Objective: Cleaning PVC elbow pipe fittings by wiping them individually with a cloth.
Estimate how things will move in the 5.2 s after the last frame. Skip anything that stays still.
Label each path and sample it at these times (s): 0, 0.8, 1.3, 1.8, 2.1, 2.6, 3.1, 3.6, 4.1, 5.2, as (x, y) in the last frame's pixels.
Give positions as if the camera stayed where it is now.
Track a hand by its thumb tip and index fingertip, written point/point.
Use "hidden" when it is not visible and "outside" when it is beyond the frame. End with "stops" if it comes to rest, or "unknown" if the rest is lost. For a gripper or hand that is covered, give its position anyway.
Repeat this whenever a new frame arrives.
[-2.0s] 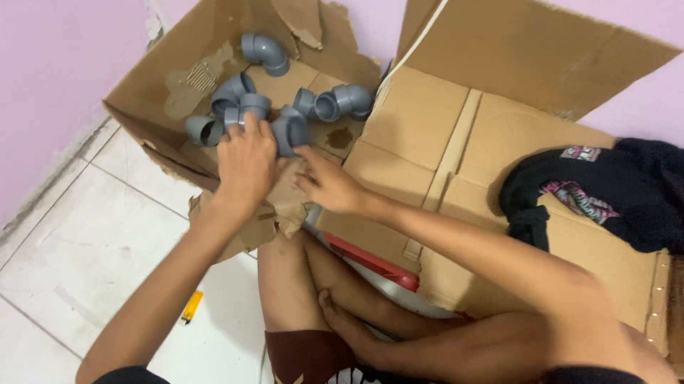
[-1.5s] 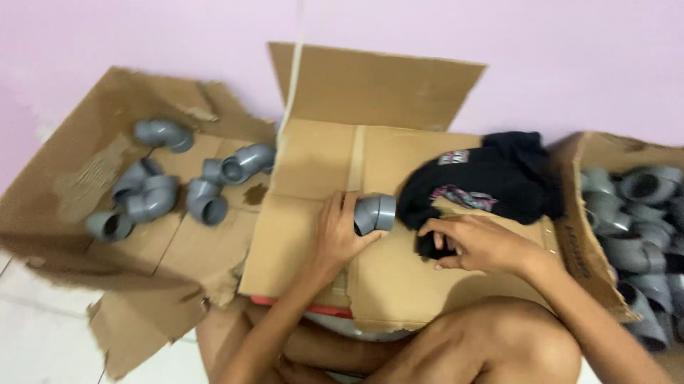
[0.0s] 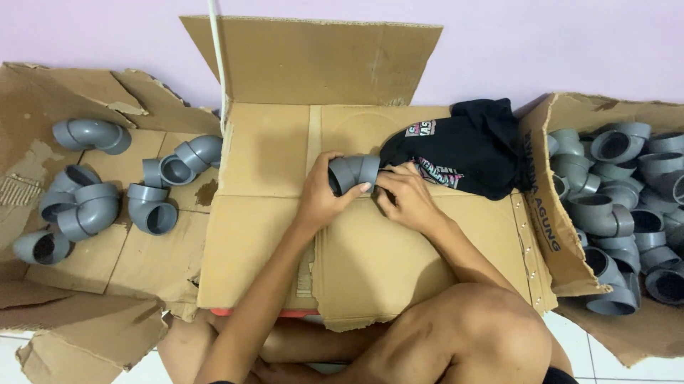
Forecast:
right hand: (378, 191)/(379, 195) (391, 171)/(394, 168) (378, 187)/(380, 196) (376, 196)/(379, 194) (375, 201)/(381, 198) (366, 196)/(371, 192) (372, 191)/(377, 189) (373, 191)/(379, 186) (375, 188)/(369, 177) (374, 190)/(372, 178)

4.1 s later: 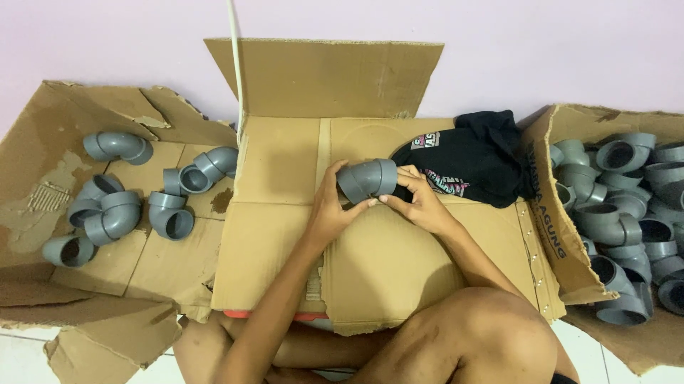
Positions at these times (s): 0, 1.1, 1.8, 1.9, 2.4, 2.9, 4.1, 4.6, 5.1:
left hand: (376, 203)/(348, 161) (369, 193)/(349, 164) (370, 200)/(349, 171) (372, 201)/(354, 170) (369, 200)/(354, 172) (369, 197)/(352, 173) (373, 204)/(356, 173) (369, 202)/(352, 174) (371, 206)/(349, 170)
right hand: (383, 199)/(377, 188) (382, 201)/(380, 190) (380, 205)/(376, 186) (380, 206)/(375, 186) (380, 207)/(387, 192) (380, 202)/(386, 193) (384, 207)/(383, 196) (380, 206)/(382, 200) (370, 211)/(374, 203)

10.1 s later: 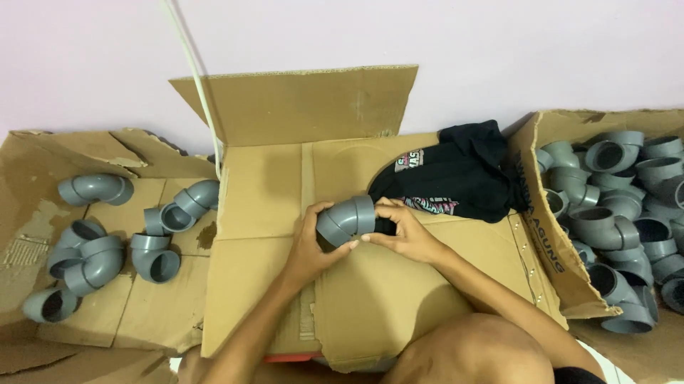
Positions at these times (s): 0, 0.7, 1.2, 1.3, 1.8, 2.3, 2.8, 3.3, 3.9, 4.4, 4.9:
left hand: (355, 244)/(330, 204) (353, 242)/(328, 196) (350, 235)/(329, 200) (350, 237)/(332, 202) (348, 237)/(334, 203) (353, 242)/(328, 203) (340, 240)/(319, 211) (351, 239)/(329, 197) (358, 249)/(321, 188) (345, 246)/(329, 214) (345, 238)/(319, 204)
right hand: (363, 239)/(367, 230) (360, 242)/(356, 237) (355, 254)/(352, 235) (356, 240)/(353, 231) (355, 245)/(356, 234) (359, 252)/(364, 238) (355, 247)/(368, 236) (360, 233)/(372, 231) (372, 218)/(375, 232) (360, 249)/(367, 249) (362, 243)/(363, 237)

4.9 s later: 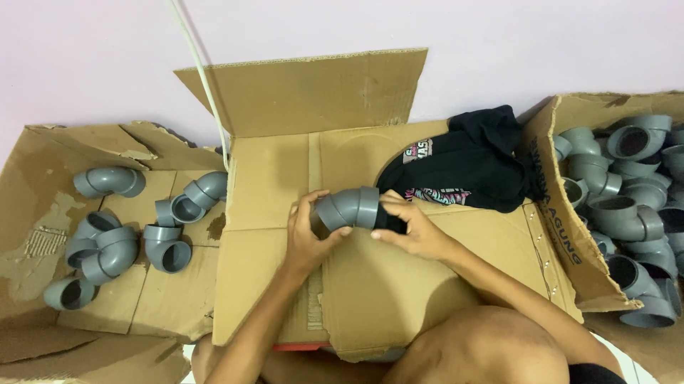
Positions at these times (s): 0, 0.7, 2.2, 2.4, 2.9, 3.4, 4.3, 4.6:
left hand: (353, 230)/(326, 195) (357, 241)/(331, 204) (350, 227)/(325, 181) (353, 230)/(329, 183) (343, 225)/(328, 179) (333, 210)/(337, 186) (345, 220)/(329, 183) (357, 233)/(340, 200)
right hand: (370, 234)/(371, 228) (380, 213)/(382, 206) (369, 239)/(370, 233) (371, 235)/(370, 224) (366, 244)/(361, 236) (375, 222)/(370, 209) (379, 213)/(387, 192) (377, 220)/(374, 213)

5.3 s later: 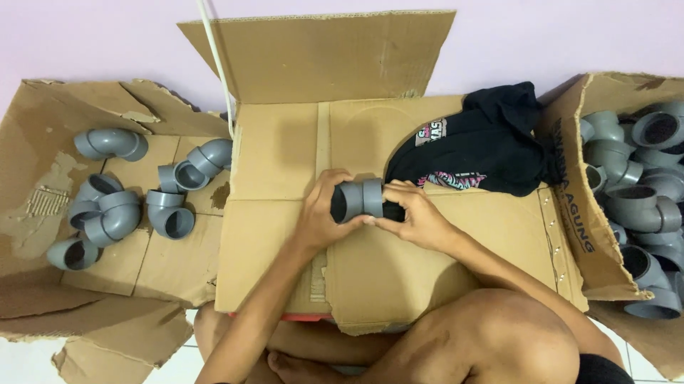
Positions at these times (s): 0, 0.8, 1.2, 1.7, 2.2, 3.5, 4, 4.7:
left hand: (373, 217)/(352, 179) (364, 200)/(342, 167) (365, 206)/(341, 167) (361, 207)/(338, 169) (364, 212)/(342, 173) (345, 196)/(342, 162) (366, 214)/(336, 155) (366, 212)/(342, 165)
right hand: (371, 222)/(378, 212) (372, 223)/(379, 215) (386, 195)/(385, 195) (379, 210)/(370, 211) (376, 215)/(383, 220) (373, 215)/(370, 205) (375, 212)/(375, 207) (375, 207)/(377, 201)

